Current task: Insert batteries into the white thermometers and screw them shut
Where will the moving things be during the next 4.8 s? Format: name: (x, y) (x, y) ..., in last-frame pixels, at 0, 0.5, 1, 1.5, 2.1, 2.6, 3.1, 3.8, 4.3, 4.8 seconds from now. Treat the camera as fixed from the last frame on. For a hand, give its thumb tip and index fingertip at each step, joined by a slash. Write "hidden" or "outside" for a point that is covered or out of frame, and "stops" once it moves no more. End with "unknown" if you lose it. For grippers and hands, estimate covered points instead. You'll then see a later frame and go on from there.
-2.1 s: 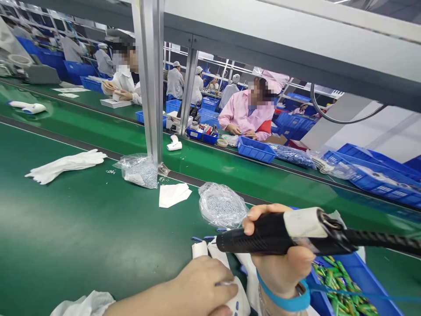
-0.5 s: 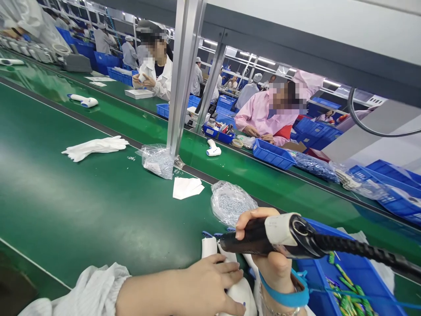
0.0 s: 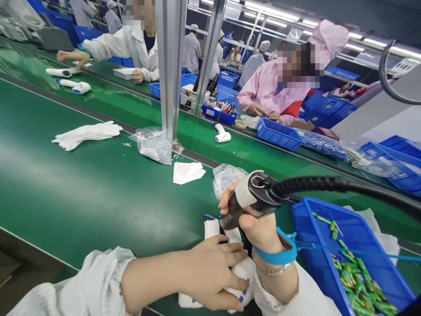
black electric screwdriver: (249, 198) outside outside outside outside outside (320, 214) (293, 208) (293, 208) (285, 207)
white thermometer: (208, 255) (208, 255) (208, 255) (208, 255) (208, 255) (208, 255) (245, 263) (247, 267) stops
white thermometer: (239, 263) (249, 259) (261, 258) stops
left hand: (245, 314)/(248, 288) (256, 305)/(260, 287) (236, 188)/(237, 191) (241, 188)/(240, 192) (254, 206)/(254, 208) (249, 209)/(249, 200) (245, 294)/(254, 281) (251, 300)/(258, 284) (251, 299)/(259, 285) (247, 308)/(260, 286)

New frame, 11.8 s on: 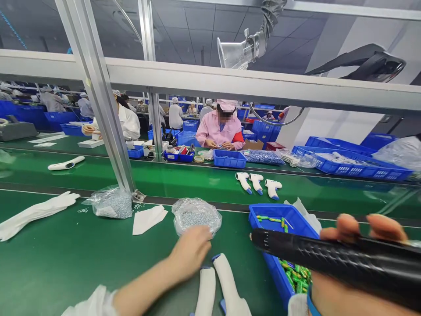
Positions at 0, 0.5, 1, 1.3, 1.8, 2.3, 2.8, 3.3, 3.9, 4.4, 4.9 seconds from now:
black electric screwdriver: hidden (300, 225) (296, 240) (287, 239) (288, 241) (288, 241) (277, 233) (227, 228) (216, 229) (214, 228) (283, 223)
white thermometer: (231, 297) (231, 297) (231, 297) (231, 297) (231, 297) (231, 297) (230, 286) (233, 294) stops
left hand: (213, 255)/(216, 247) (201, 221)/(205, 222) (211, 225)/(214, 233) (210, 230)/(213, 234) (211, 230)/(213, 235) (214, 229)/(216, 238) (244, 313)/(247, 307) outside outside outside (193, 223)/(196, 228)

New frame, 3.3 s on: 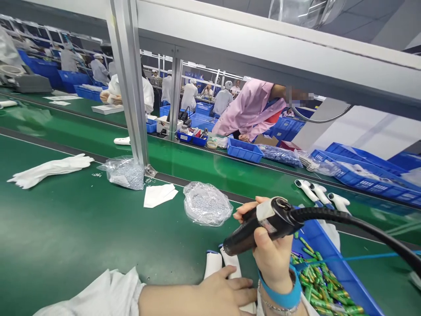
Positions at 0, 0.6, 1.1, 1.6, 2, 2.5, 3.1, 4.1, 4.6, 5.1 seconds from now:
black electric screwdriver: (262, 225) (245, 223) (243, 221) (338, 235) (328, 243) (325, 242) (354, 269) (360, 273) (331, 258) (305, 236)
white thermometer: (212, 268) (212, 268) (212, 268) (212, 268) (212, 268) (212, 268) (212, 268) (212, 268) (226, 261) (226, 267)
left hand: outside/(251, 315) outside outside (203, 206)/(205, 212) (204, 205)/(205, 208) (200, 201)/(200, 206) (221, 220)/(222, 226) (223, 223)/(223, 228) (234, 285)/(238, 287) (254, 313)/outside
right hand: (257, 224)/(259, 202) (238, 223)/(241, 204) (237, 215)/(237, 205) (380, 243)/(358, 214) (370, 259)/(338, 217) (354, 250)/(329, 214) outside/(370, 239) outside/(378, 243) (398, 307)/(352, 236) (323, 244)/(342, 212)

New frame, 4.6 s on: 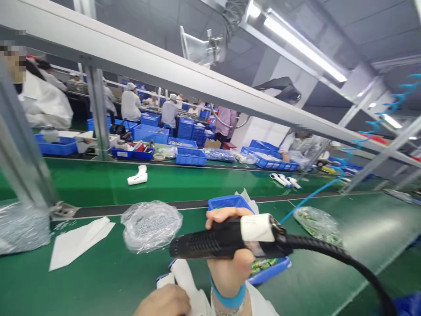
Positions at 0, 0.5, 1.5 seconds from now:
black electric screwdriver: (227, 240) (205, 232) (176, 241)
white thermometer: (168, 285) (179, 289) (184, 291)
left hand: (185, 305)/(190, 303) outside/(220, 315) outside
right hand: (252, 257)/(240, 215) (212, 234)/(226, 202) (171, 237)/(182, 208)

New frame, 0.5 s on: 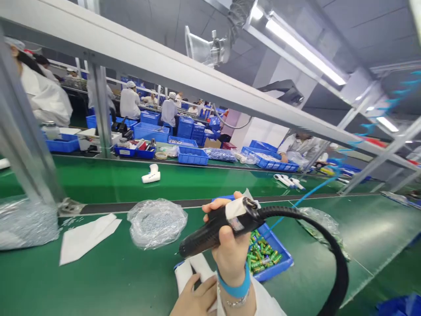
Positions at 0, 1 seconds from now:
black electric screwdriver: (220, 226) (189, 236)
left hand: (218, 311)/(226, 308) outside/(226, 315)
right hand: (229, 228)/(239, 198) (184, 232)/(194, 205)

